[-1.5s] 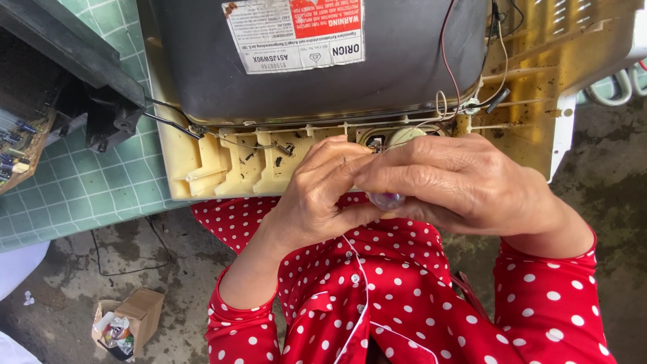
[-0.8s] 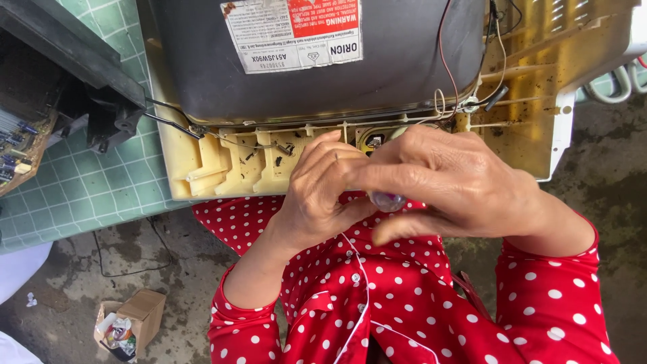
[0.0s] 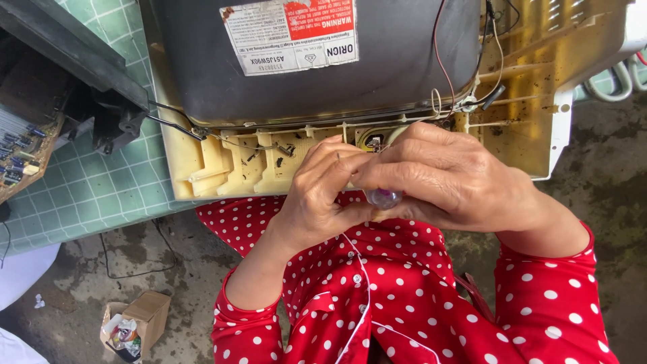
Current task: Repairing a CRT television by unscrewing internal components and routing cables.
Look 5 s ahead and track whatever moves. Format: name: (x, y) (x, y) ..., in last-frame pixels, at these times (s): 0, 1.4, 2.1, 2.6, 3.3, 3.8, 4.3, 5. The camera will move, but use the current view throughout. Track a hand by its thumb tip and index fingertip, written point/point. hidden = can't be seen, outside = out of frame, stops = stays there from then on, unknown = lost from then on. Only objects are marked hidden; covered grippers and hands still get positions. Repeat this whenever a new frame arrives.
screwdriver with clear purple handle: (383, 196) (379, 182) (383, 199) (383, 199) (385, 190) (381, 195) (370, 188) (516, 176)
left hand: (382, 201)/(375, 166) (381, 187)/(365, 159) (362, 188)/(362, 152) (370, 184)/(359, 141) (366, 174)/(357, 150) (367, 176)/(357, 152) (364, 174)/(354, 150) (366, 186)/(357, 149)
right hand: (376, 208)/(364, 182) (368, 201)/(367, 175) (366, 259)/(370, 244) (340, 226)/(359, 217) (344, 217)/(361, 210) (341, 217)/(355, 209) (328, 207)/(331, 189) unknown

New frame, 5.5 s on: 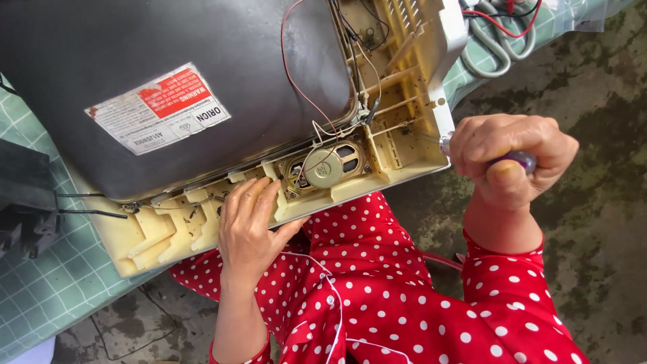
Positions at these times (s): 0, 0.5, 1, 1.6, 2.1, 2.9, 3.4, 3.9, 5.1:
screwdriver with clear purple handle: (490, 155) (491, 151) (470, 156) (486, 198) (491, 210) (451, 257) (420, 281) (284, 257) (258, 187)
small dark screw: hidden hidden (405, 144) (388, 181) (362, 209) (335, 240) (324, 236) (219, 265) hidden
left hand: (301, 214)/(277, 183) (301, 212)/(277, 182) (308, 221)/(276, 185) (388, 178)/(383, 145) (360, 218)/(362, 201) (344, 249)/(340, 232) (335, 245)/(329, 222) (226, 205)/(194, 195) (222, 191)/(203, 185)
right hand: (501, 173)/(481, 159) (497, 161)/(480, 148) (544, 180)/(518, 163) outside/(619, 238) outside/(627, 257) (619, 299)/(593, 306) (604, 319)/(585, 338) (384, 297)/(374, 267) (289, 188)/(296, 178)

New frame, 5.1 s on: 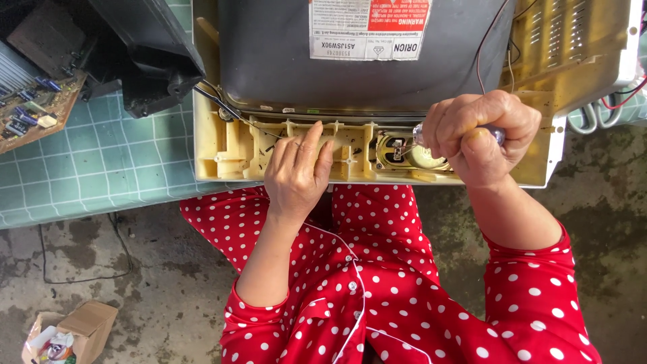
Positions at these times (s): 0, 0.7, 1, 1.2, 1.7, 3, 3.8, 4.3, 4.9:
screwdriver with clear purple handle: (425, 134) (420, 135) (421, 134) (424, 129) (436, 116) (430, 127) (425, 121) stops
left hand: (325, 137)/(318, 123) (325, 136)/(318, 123) (330, 140)/(320, 125) (336, 137)/(327, 120) (430, 144)/(412, 105) (428, 146)/(421, 111) (414, 144)/(412, 113) (411, 145)/(414, 112) (419, 146)/(411, 115)
right hand: (479, 141)/(462, 139) (467, 136)/(453, 137) (464, 130)/(442, 133) (461, 124)/(441, 123) (410, 128)/(417, 97) (416, 156)/(418, 103) (413, 153)/(422, 94) (421, 145)/(420, 94) (413, 151)/(431, 107)

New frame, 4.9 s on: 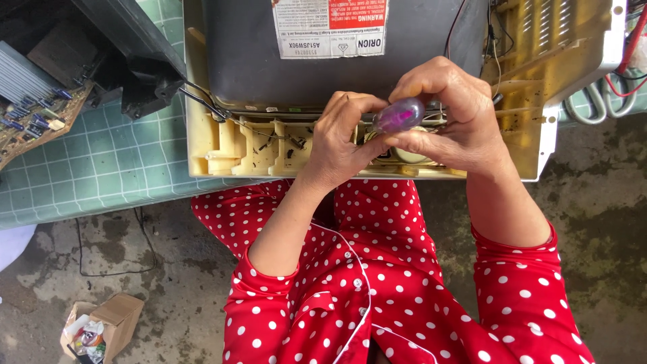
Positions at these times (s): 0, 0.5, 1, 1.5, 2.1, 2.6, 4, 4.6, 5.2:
screwdriver with clear purple handle: (397, 116) (405, 111) (397, 110) (392, 112) (397, 108) (391, 109) (399, 106) (390, 105) (391, 105)
right hand: (385, 141)/(398, 97) (385, 142)/(392, 85) (396, 133)/(392, 83) (386, 136)/(394, 92) (380, 145)/(388, 81) (387, 136)/(385, 83) (381, 136)/(397, 85) (393, 127)/(392, 71) (379, 134)/(384, 80)

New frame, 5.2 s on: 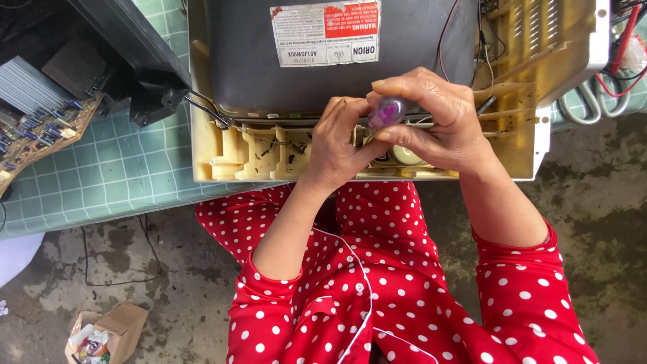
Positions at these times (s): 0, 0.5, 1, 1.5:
right hand: (374, 140)/(377, 89) (378, 140)/(386, 98) (384, 131)/(384, 94) (374, 131)/(388, 94)

